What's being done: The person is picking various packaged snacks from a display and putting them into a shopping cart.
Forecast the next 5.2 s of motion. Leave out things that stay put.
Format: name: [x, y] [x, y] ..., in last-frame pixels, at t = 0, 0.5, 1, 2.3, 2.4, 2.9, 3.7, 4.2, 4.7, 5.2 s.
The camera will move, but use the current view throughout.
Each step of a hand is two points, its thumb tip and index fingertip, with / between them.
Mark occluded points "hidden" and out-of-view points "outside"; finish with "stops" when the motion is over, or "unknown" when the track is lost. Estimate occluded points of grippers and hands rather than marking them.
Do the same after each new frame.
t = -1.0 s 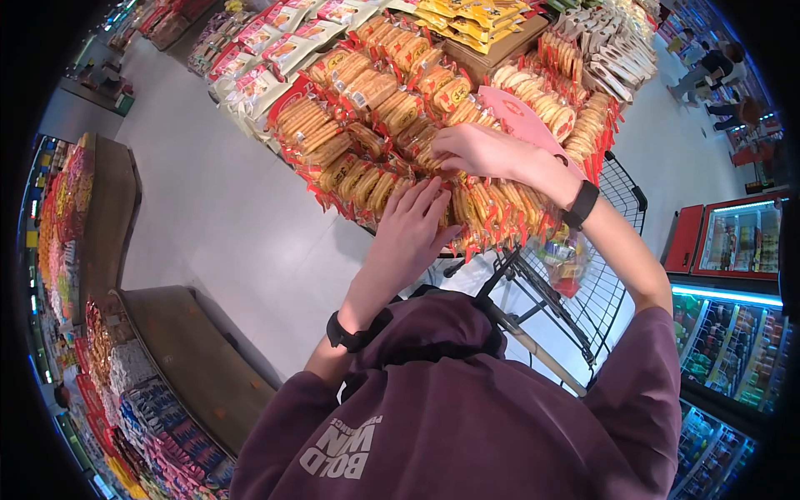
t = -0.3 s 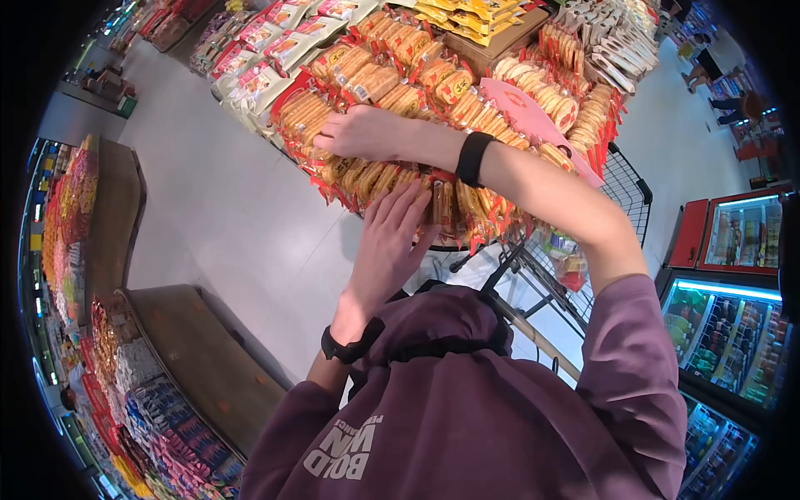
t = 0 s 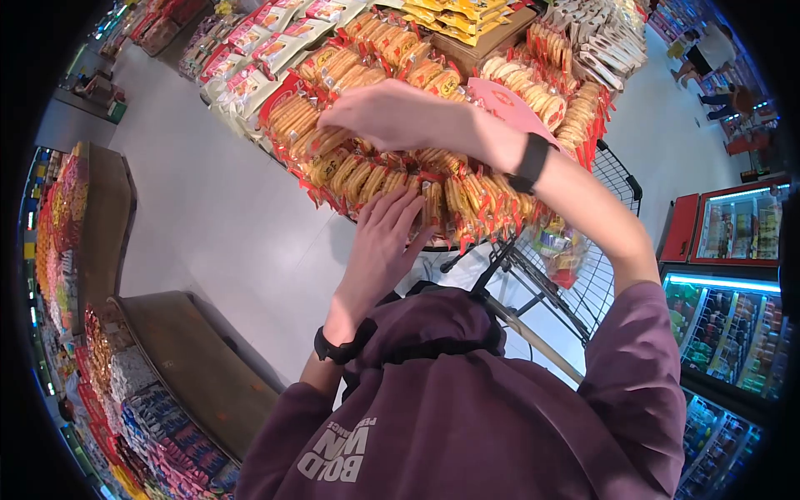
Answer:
red-edged clear rice cracker packet: [329, 139] [443, 162] hidden [454, 155] [454, 155] [468, 159] [468, 156] [469, 160] [469, 161] [450, 154]
left hand: [426, 231]/[421, 197] [431, 231]/[427, 200] [461, 196]/[446, 160] [459, 221]/[460, 206] [460, 195]/[457, 173] [458, 154]/[454, 142] [460, 165]/[450, 152] [471, 164]/[463, 157] [458, 167]/[458, 162] [436, 183]/[448, 152]
right hand: [359, 128]/[332, 122] [470, 158]/[464, 152] [459, 160]/[428, 135] [475, 203]/[484, 176] [475, 207]/[482, 186] [476, 212]/[484, 193] [482, 208]/[492, 194] [481, 209]/[487, 193] [476, 206]/[488, 196] [488, 176]/[460, 142]

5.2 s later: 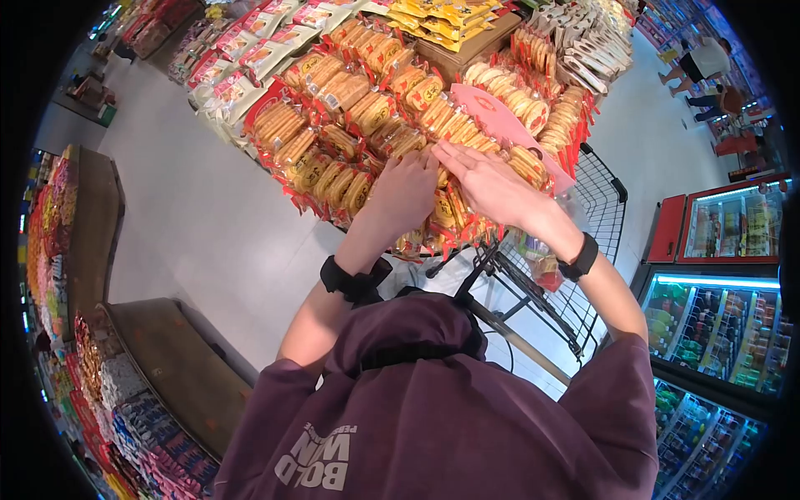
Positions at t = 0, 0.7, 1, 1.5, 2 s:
red-edged clear rice cracker packet: [431, 160] [404, 150] [404, 150] [404, 150] hidden
red-edged clear rice cracker packet: [295, 147] [295, 147] [298, 145] [301, 160] [412, 161]
red-edged clear rice cracker packet: [375, 116] [375, 116] [368, 117] [415, 87] [482, 151]
left hand: [418, 189]/[430, 157] [286, 169]/[278, 154] [294, 161]/[285, 149] [299, 181]/[286, 162] [420, 175]/[406, 154]
right hand: [469, 181]/[442, 147] [430, 138]/[419, 133] [389, 113]/[370, 107] [432, 92]/[426, 67] [499, 151]/[479, 140]

